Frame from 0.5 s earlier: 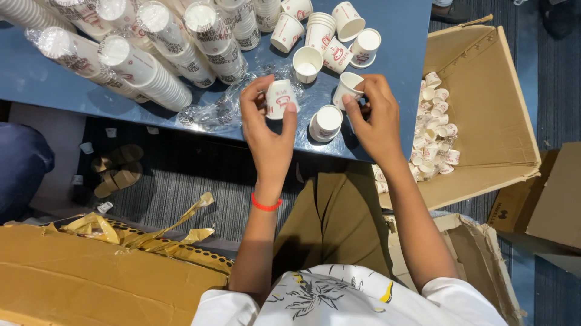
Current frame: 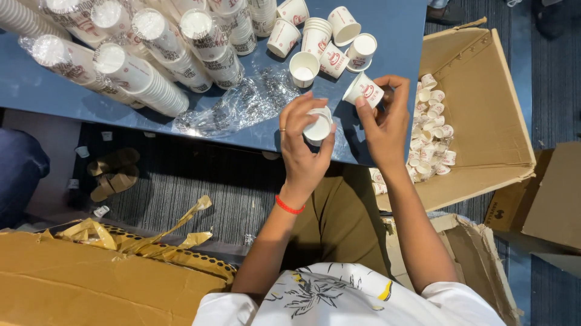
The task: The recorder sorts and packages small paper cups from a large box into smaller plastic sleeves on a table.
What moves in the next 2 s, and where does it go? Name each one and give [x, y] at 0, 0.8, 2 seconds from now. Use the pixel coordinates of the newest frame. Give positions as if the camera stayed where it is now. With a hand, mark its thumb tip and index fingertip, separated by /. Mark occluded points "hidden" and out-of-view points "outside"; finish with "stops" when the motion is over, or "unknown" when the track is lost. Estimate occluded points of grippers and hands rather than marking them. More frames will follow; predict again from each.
white paper cup with red print: [363, 91] [346, 120] [333, 120]
white paper cup with red print: [303, 69] [303, 69] [287, 81]
short stack of white paper cups: [315, 36] [315, 36] [342, 21]
left hand: [335, 123]/[316, 115] [346, 137]/[323, 105] [300, 91]/[292, 91]
right hand: [358, 100]/[379, 84] [348, 134]/[363, 111] [342, 36]/[355, 24]

